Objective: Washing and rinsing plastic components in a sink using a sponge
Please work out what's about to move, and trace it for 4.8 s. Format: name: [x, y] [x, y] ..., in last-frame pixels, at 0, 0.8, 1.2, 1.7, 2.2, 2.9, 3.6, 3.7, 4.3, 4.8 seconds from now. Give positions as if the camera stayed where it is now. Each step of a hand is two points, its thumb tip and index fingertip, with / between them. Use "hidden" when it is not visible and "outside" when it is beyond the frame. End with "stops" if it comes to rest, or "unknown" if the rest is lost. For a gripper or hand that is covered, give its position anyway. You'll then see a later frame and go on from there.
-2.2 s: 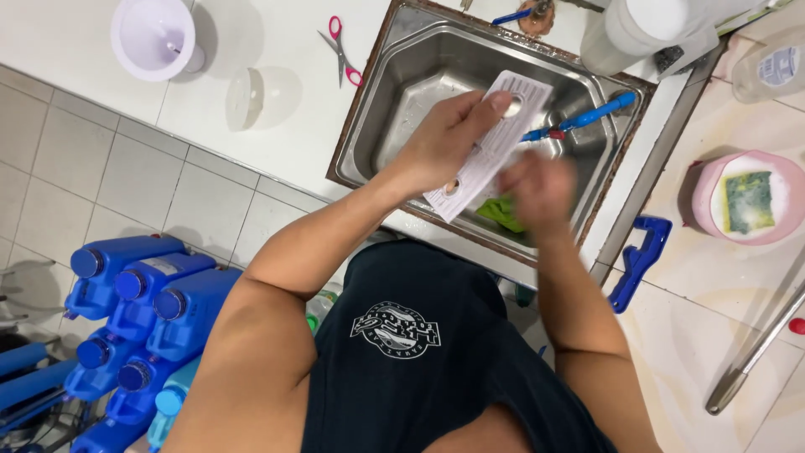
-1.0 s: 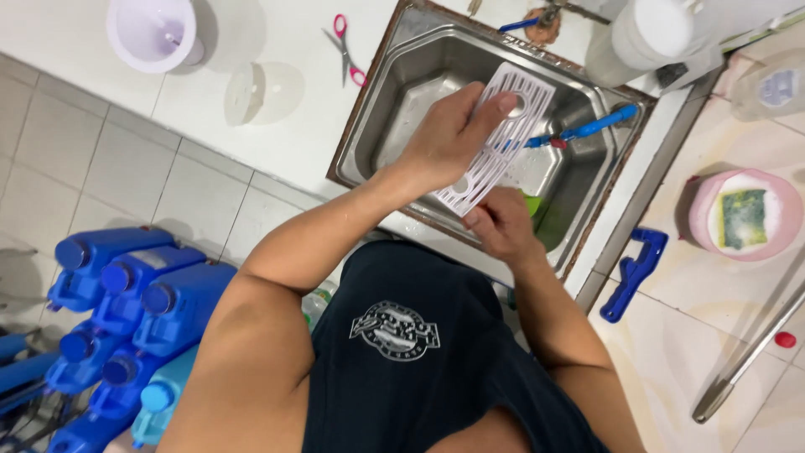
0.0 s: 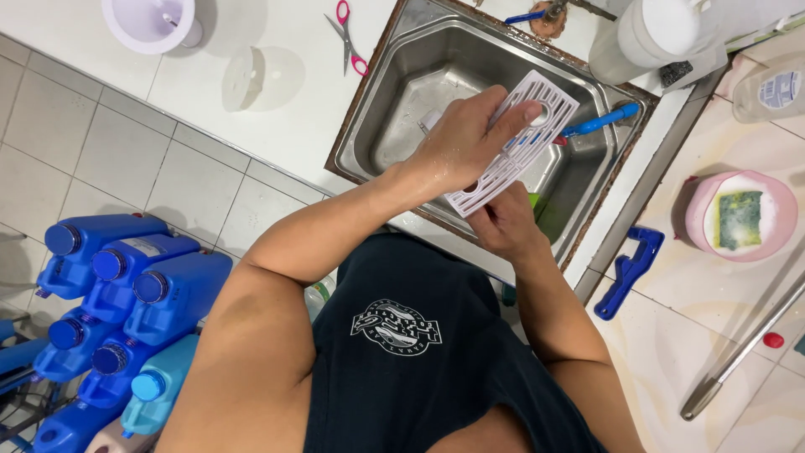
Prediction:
white slotted plastic plate: [513, 145] [498, 146] [489, 142] [449, 92] [449, 98] [477, 117] [494, 132] [497, 137] [482, 116] [496, 128]
orange and green scrub brush: hidden hidden hidden [478, 169] [461, 178] hidden hidden hidden hidden hidden
left hand: [535, 107]/[491, 133] [513, 113]/[484, 139] [506, 97]/[472, 130] [440, 59]/[454, 87] [434, 61]/[455, 88] [471, 74]/[471, 107] [498, 94]/[478, 122] [500, 98]/[493, 124] [482, 73]/[487, 99] [504, 86]/[483, 116]
right hand: [469, 197]/[471, 206] [462, 205]/[463, 221] [457, 197]/[455, 220] [466, 171]/[457, 159] [443, 177]/[453, 170] [466, 186]/[477, 197] [470, 188]/[471, 203] [461, 194]/[467, 204] [473, 195]/[477, 213] [477, 183]/[481, 201]

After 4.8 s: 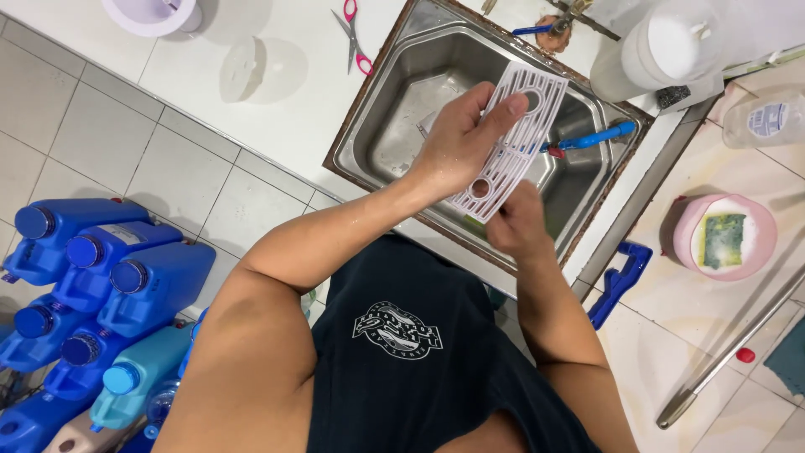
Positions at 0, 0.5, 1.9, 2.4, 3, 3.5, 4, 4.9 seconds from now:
white slotted plastic plate: [509, 142] [508, 146] [495, 180] [492, 167] [501, 178] [506, 175] [505, 173] [482, 162]
left hand: [522, 102]/[496, 129] [513, 100]/[503, 131] [505, 130]/[490, 166] [494, 122]/[482, 153] [506, 131]/[492, 158] [514, 125]/[498, 159] [508, 122]/[495, 153] [492, 115]/[488, 155]
right hand: [483, 193]/[485, 211] [485, 196]/[483, 213] [492, 212]/[485, 217] [502, 201]/[499, 193] [489, 201]/[493, 214] [484, 217]/[483, 216] [493, 193]/[497, 197] [454, 219]/[473, 225]

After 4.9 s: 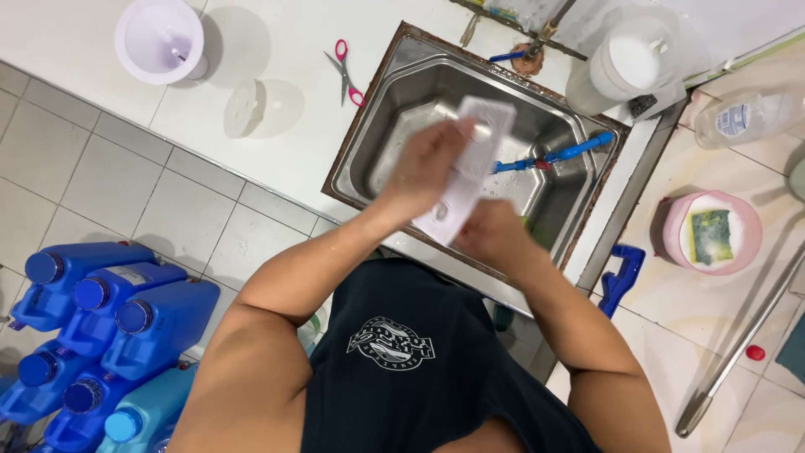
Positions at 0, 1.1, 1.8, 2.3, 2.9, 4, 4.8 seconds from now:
white slotted plastic plate: [465, 170] [468, 212] [467, 231] [470, 222] [472, 220] [476, 206] [431, 146]
left hand: [470, 126]/[470, 163] [481, 159]/[457, 201] [488, 181]/[469, 225] [487, 169]/[472, 210] [489, 171]/[466, 205] [490, 148]/[480, 190] [425, 86]/[433, 139]
right hand: [447, 233]/[467, 237] [491, 188]/[489, 182] [498, 193]/[503, 179] [474, 223]/[475, 208] [487, 220]/[487, 205] [485, 212]/[486, 211] [490, 196]/[497, 186]

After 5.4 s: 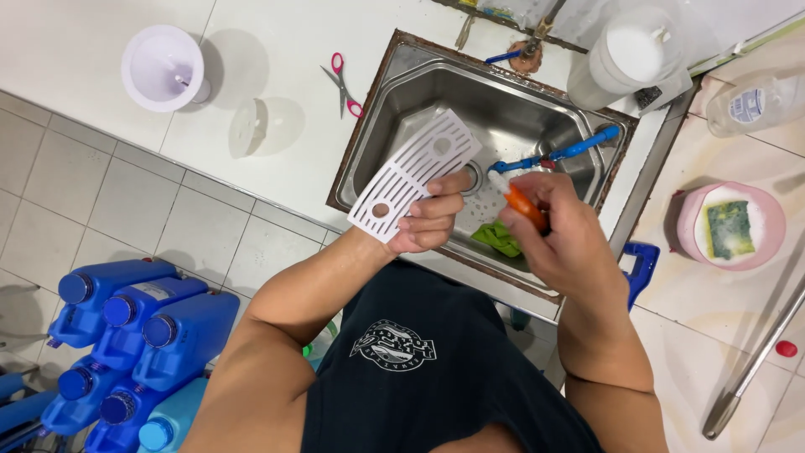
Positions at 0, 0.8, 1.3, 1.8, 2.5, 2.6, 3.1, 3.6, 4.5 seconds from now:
white slotted plastic plate: [413, 175] [408, 193] [442, 210] [464, 213] [454, 222] [455, 222] [454, 227] [419, 212] [451, 227]
orange and green scrub brush: [522, 204] [487, 241] [526, 222] [520, 222] [499, 230] [495, 232] [509, 212] [519, 210] hidden
left hand: [440, 168]/[432, 185] [433, 172]/[427, 201] [447, 163]/[434, 194] [464, 177]/[464, 195] [484, 191]/[452, 202] [489, 194]/[456, 202] [486, 187]/[462, 203] [438, 160]/[439, 188] [477, 191]/[456, 208]
right hand: [504, 213]/[519, 180] [468, 252]/[475, 215] [507, 227]/[527, 193] [504, 229]/[511, 208] [473, 234]/[486, 235] [470, 237]/[482, 236] [480, 222]/[488, 214] [498, 211]/[498, 207] [485, 211]/[478, 218]

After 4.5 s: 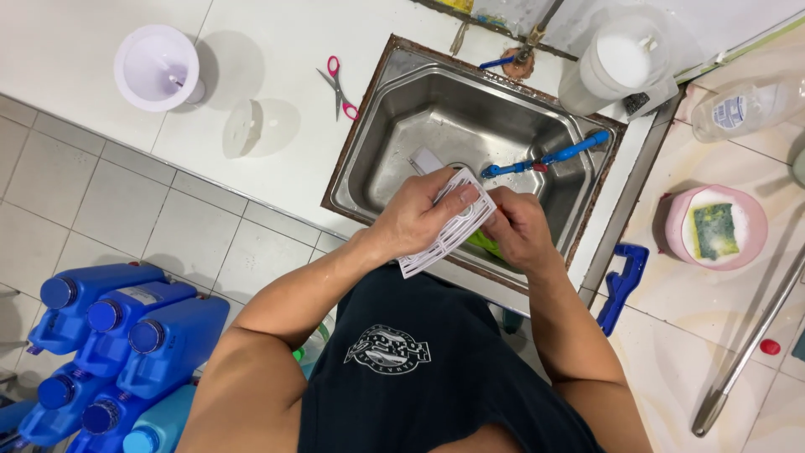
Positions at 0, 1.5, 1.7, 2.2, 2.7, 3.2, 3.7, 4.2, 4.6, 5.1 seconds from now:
white slotted plastic plate: [449, 224] [429, 168] [435, 168] [403, 167] [423, 168] [440, 158] [456, 149] [449, 163] hidden hidden
orange and green scrub brush: hidden [735, 220] [735, 209] outside hidden hidden hidden hidden hidden hidden
blue tap lever: [497, 63] [497, 63] [497, 63] [497, 63] [497, 80] [499, 69] stops
left hand: [475, 188]/[454, 206] [438, 149]/[438, 144] [443, 151]/[442, 147] [409, 159]/[402, 150] [427, 169]/[418, 159] [447, 157]/[446, 162] [454, 148]/[458, 155] [437, 152]/[438, 163] [447, 154]/[451, 159] [435, 144]/[442, 146]
right hand: [481, 209]/[475, 216] [695, 244]/[701, 222] [699, 233]/[698, 227] outside [458, 104]/[466, 88] [442, 139]/[441, 149] [495, 59]/[488, 69] [456, 125]/[453, 132] [442, 140]/[436, 147] [447, 129]/[439, 143]

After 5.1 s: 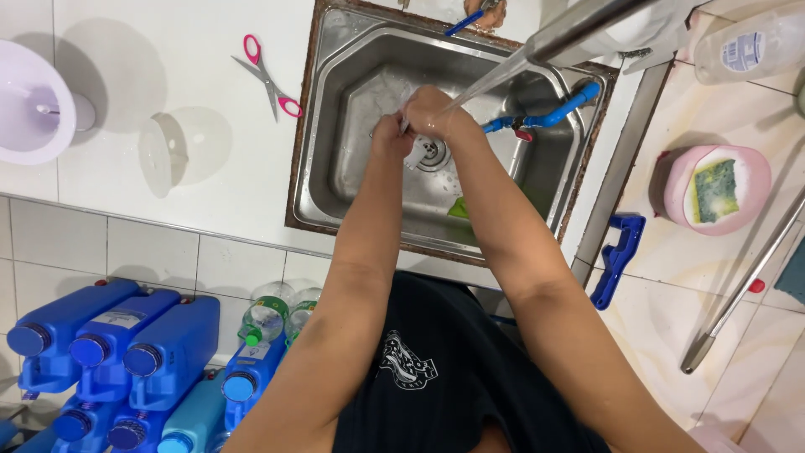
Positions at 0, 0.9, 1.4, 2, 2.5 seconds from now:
white slotted plastic plate: hidden [361, 125] [349, 111] [398, 118] [400, 133]
white slotted plastic plate: [389, 133] [392, 132] [404, 83] [424, 109] [421, 139]
left hand: [397, 108]/[406, 110] [376, 142]/[348, 138] [374, 113]/[361, 124] [411, 115]/[426, 123] [408, 123]/[417, 130]
right hand: [412, 112]/[405, 127] [398, 149]/[408, 121] [394, 80]/[407, 73] [436, 116]/[428, 123] [427, 138]/[422, 146]

